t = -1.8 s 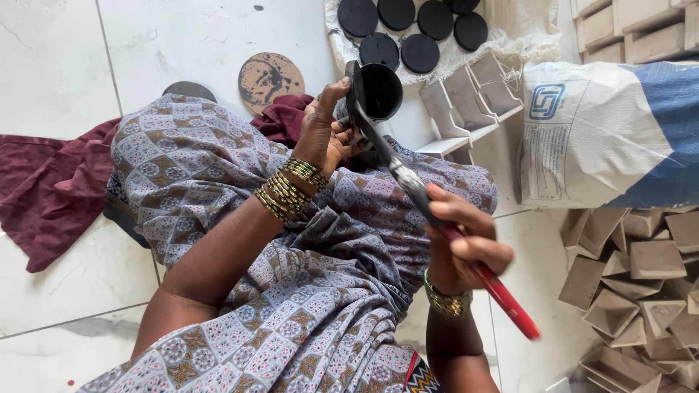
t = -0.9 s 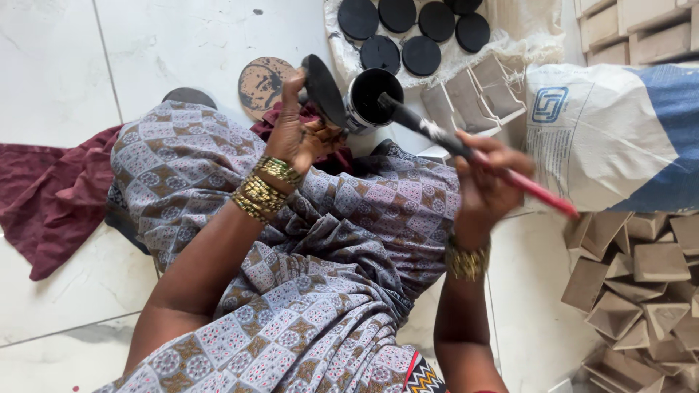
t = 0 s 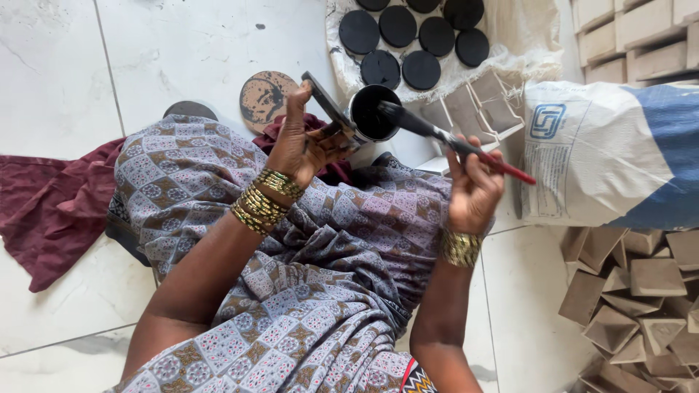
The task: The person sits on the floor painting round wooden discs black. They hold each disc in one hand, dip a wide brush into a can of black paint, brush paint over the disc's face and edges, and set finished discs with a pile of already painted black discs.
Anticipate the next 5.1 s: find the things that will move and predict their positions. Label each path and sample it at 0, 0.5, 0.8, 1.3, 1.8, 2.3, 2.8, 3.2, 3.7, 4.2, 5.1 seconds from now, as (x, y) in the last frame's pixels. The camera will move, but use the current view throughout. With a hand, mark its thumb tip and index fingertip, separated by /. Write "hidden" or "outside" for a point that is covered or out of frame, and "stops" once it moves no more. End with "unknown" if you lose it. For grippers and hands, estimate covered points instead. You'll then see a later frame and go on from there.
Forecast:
round wooden disc painted black: (329, 104) (352, 121) (340, 120) (335, 120) (336, 119) (336, 119) (337, 120) (335, 120) (333, 123) (341, 122) (344, 126)
wide paintbrush with red handle: (457, 143) (492, 218) (427, 277) (387, 286) (405, 280) (429, 272) (393, 279) (431, 268) (436, 267) (427, 281) (460, 254)
left hand: (298, 91)/(323, 105) (320, 112)/(350, 112) (296, 129)/(337, 118) (287, 128)/(342, 114) (286, 132)/(345, 116) (289, 131)/(339, 117) (302, 126)/(343, 117) (299, 130)/(333, 116) (308, 128)/(331, 122) (325, 131)/(309, 121) (293, 130)/(354, 122)
right hand: (474, 156)/(491, 151) (511, 247)/(544, 249) (424, 300)/(454, 322) (382, 310)/(406, 336) (405, 303)/(435, 326) (429, 296)/(463, 320) (397, 301)/(432, 329) (435, 292)/(471, 319) (442, 291)/(482, 313) (431, 307)/(473, 331) (466, 269)/(507, 287)

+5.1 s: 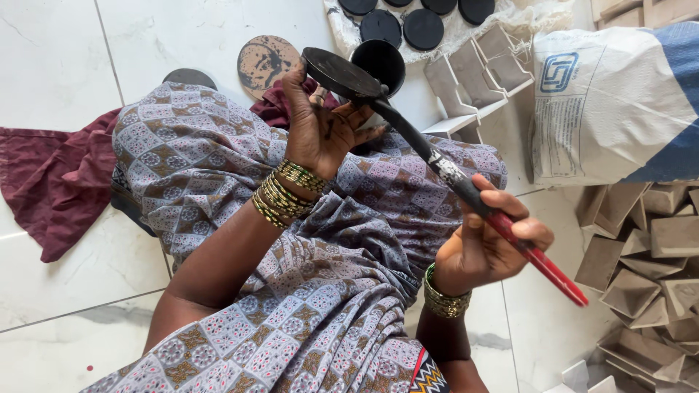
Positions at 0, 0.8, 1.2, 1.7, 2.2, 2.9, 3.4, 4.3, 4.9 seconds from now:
round wooden disc painted black: (342, 73) (321, 69) (324, 68) (316, 65) (290, 47) (314, 45) (340, 71) (339, 69) (333, 66)
wide paintbrush with red handle: (467, 193) (452, 207) (420, 215) (438, 202) (406, 74) (483, 120) (481, 188) (456, 210) (414, 221)
left hand: (288, 75)/(352, 72) (255, 82)/(333, 61) (282, 92)/(325, 78) (268, 69)/(330, 70) (241, 52)/(294, 48) (249, 52)/(324, 44) (271, 79)/(358, 70) (270, 84)/(344, 67) (264, 82)/(338, 71)
right hand: (474, 207)/(518, 223) (460, 223)/(502, 240) (426, 237)/(472, 252) (442, 220)/(483, 237) (402, 80)/(418, 61) (512, 144)/(530, 136) (490, 209)/(528, 229) (464, 236)/(508, 254) (428, 246)/(473, 265)

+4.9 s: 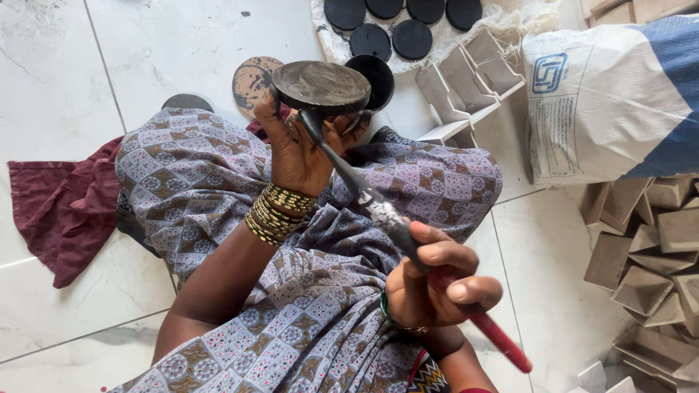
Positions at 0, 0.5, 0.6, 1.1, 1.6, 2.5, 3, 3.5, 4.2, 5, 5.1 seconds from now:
round wooden disc painted black: (320, 86) (313, 95) (313, 96) (309, 106) (299, 115) (340, 101) (333, 99) (295, 110) (298, 123) (322, 101) (325, 99)
wide paintbrush with red handle: (402, 235) (453, 203) (441, 211) (461, 228) (468, 226) (477, 210) (466, 203) (464, 199) (449, 204) (442, 198) (437, 200)
left hand: (254, 106)/(326, 90) (247, 106)/(336, 85) (245, 104)/(332, 80) (242, 108)/(337, 90) (240, 110)/(325, 91) (298, 98)/(335, 90) (280, 89)/(340, 93) (234, 113)/(325, 95) (241, 120)/(313, 91) (271, 103)/(324, 93) (279, 93)/(324, 91)
right hand: (417, 259)/(461, 277) (460, 225)/(500, 244) (450, 234)/(489, 253) (469, 256)/(513, 271) (479, 261)/(521, 275) (485, 233)/(535, 240) (476, 222)/(519, 227) (475, 222)/(512, 227) (463, 224)/(498, 231) (448, 215)/(483, 216) (443, 217)/(481, 220)

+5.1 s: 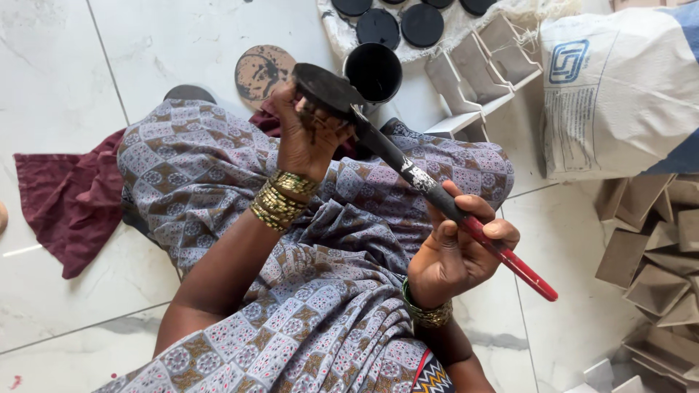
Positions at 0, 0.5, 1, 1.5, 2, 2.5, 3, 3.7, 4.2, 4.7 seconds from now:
round wooden disc painted black: (329, 92) (332, 96) (334, 113) (333, 99) (337, 90) (354, 109) (360, 112) (344, 106) (274, 80) (269, 56)
wide paintbrush with red handle: (443, 201) (437, 178) (446, 153) (420, 131) (465, 132) (498, 166) (490, 209) (522, 180) (393, 67) (454, 89)
left hand: (280, 86)/(328, 83) (308, 87)/(328, 87) (303, 96)/(332, 104) (311, 83)/(319, 86) (343, 129)/(312, 51) (358, 165)/(346, 57) (365, 172)/(351, 58) (341, 156)/(333, 55) (215, 90)/(285, 72) (203, 70)/(299, 47)
right hand: (450, 219)/(490, 223) (445, 201)/(483, 203) (456, 170)/(488, 167) (427, 143)/(454, 139) (480, 148)/(515, 140) (501, 184)/(571, 191) (496, 231)/(564, 246) (527, 199)/(587, 209) (388, 75)/(397, 58) (478, 100)/(496, 94)

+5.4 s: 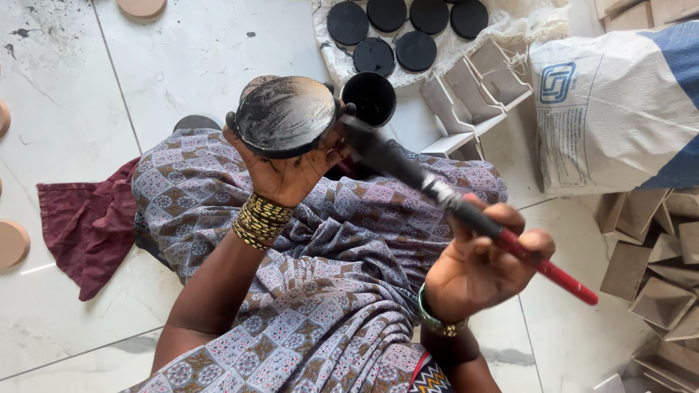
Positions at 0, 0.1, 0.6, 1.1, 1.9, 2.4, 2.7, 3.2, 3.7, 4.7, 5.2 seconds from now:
round wooden disc painted black: (286, 116) (291, 118) (298, 108) (286, 120) (283, 129) (278, 129) (278, 128) (274, 126) (267, 123) (258, 109) (282, 130)
wide paintbrush with red handle: (464, 211) (465, 195) (435, 213) (459, 208) (444, 222) (434, 227) (430, 221) (420, 242) (422, 224) (415, 103) (486, 185)
left hand: (219, 129)/(309, 94) (224, 129)/(314, 94) (233, 122)/(316, 81) (230, 123)/(320, 111) (239, 120)/(319, 105) (223, 121)/(313, 95) (227, 117)/(321, 102) (228, 122)/(324, 105) (236, 111)/(317, 98) (201, 115)/(274, 79) (247, 122)/(325, 114)
right hand: (484, 237)/(515, 232) (484, 228)/(514, 223) (446, 242)/(487, 245) (471, 232)/(511, 237) (457, 246)/(498, 252) (444, 252)/(492, 249) (441, 240)/(483, 247) (435, 262)/(480, 260) (440, 245)/(486, 241) (405, 108)/(420, 95) (512, 207)/(546, 196)

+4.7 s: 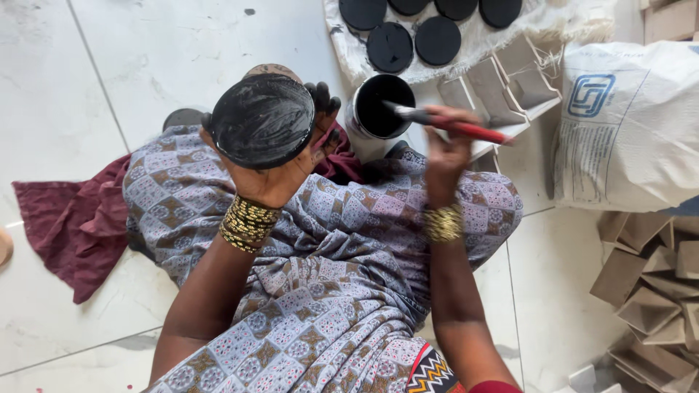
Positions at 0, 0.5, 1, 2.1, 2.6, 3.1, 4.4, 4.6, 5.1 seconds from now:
round wooden disc painted black: (262, 121) (293, 163) (304, 178) (296, 166) (286, 178) (310, 173) (383, 215) (376, 213) (386, 219)
wide paintbrush with red handle: (439, 121) (517, 243) (495, 300) (435, 316) (472, 307) (545, 288) (569, 296) (532, 331) (585, 322)
left hand: (197, 128)/(282, 88) (254, 154)/(344, 147) (298, 152)/(362, 153) (252, 160)/(356, 144) (289, 148)/(342, 149) (251, 203)/(315, 143) (358, 254)/(400, 182) (358, 249)/(394, 176) (361, 235)/(401, 192)
right hand: (426, 125)/(446, 114) (544, 274)/(580, 263) (553, 336)/(572, 331) (465, 336)/(514, 340) (488, 335)/(542, 341) (557, 320)/(609, 319) (578, 325)/(658, 335) (553, 366)/(628, 369) (594, 343)/(677, 365)

